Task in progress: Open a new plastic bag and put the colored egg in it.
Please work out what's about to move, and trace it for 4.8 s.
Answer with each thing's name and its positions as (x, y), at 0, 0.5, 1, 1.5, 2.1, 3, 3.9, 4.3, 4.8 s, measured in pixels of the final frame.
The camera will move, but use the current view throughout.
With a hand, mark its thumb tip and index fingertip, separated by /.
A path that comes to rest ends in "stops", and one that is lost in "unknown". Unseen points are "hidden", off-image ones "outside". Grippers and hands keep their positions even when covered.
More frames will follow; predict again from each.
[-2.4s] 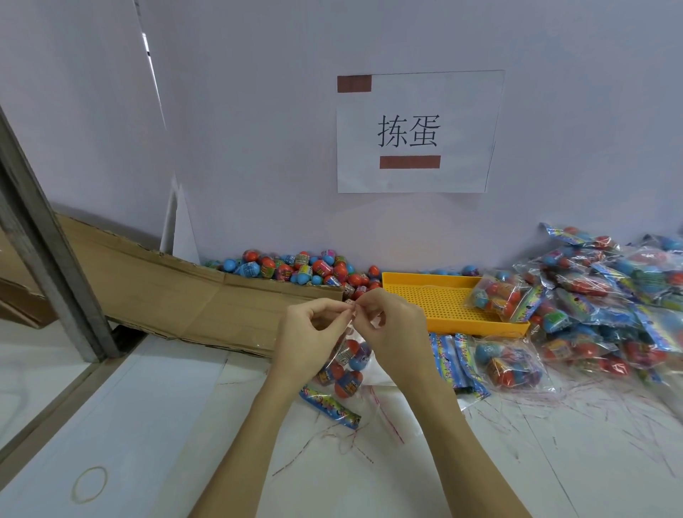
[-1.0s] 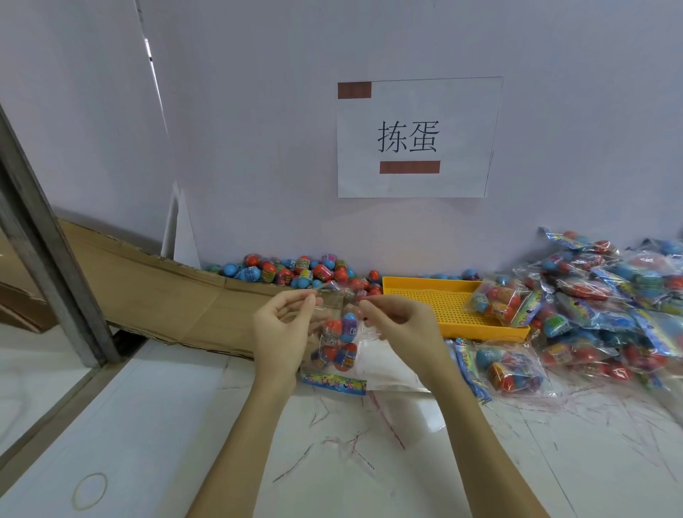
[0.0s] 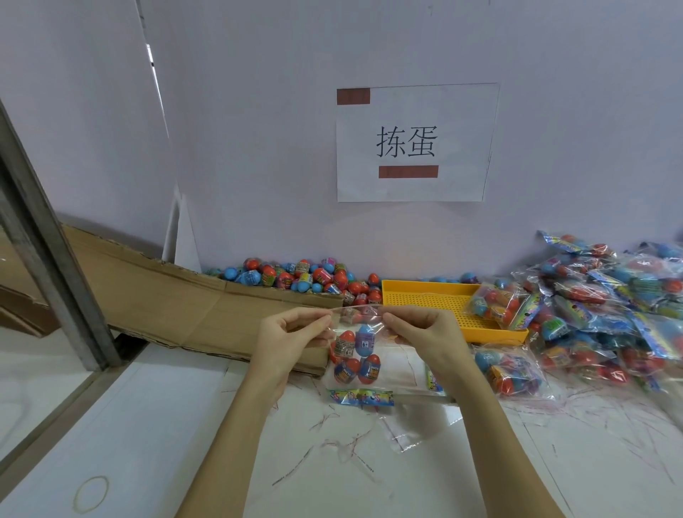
clear plastic bag of colored eggs with blue header: (356, 356) (355, 362) (358, 362) (359, 360) (372, 359) (352, 335) (348, 330) stops
left hand: (328, 321)/(328, 312) (326, 324)/(327, 313) (324, 330)/(331, 317) (330, 324)/(330, 317) (339, 323)/(344, 305) (323, 301)/(325, 306) (324, 300)/(328, 312) (324, 293)/(343, 314) (312, 298)/(326, 323)
right hand: (386, 315)/(381, 309) (383, 326)/(377, 317) (391, 327)/(384, 320) (401, 321)/(384, 320) (389, 316)/(396, 301) (379, 304)/(374, 318) (385, 296)/(367, 312) (369, 316)/(362, 320) (361, 309)/(351, 314)

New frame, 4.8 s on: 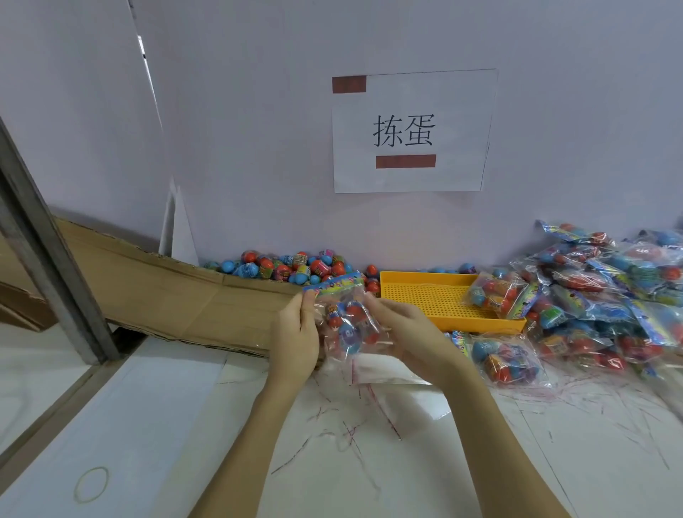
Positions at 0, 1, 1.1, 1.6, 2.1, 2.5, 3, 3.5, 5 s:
clear plastic bag of colored eggs with blue header: (344, 319) (341, 326) (343, 327) (345, 307) (342, 287) (340, 324) (336, 316) (341, 334) (372, 303)
left hand: (309, 290)/(323, 314) (298, 285)/(308, 296) (300, 286)/(310, 294) (335, 286)/(346, 297) (327, 300)/(325, 292) (318, 286)/(327, 297) (307, 284)/(313, 292) (322, 283)/(321, 285) (357, 321)/(351, 289)
right hand: (358, 299)/(348, 305) (364, 296)/(346, 309) (361, 300)/(349, 306) (346, 317)/(344, 291) (369, 294)/(362, 303) (368, 312)/(360, 327) (342, 348)/(343, 333) (353, 325)/(341, 328) (391, 284)/(377, 302)

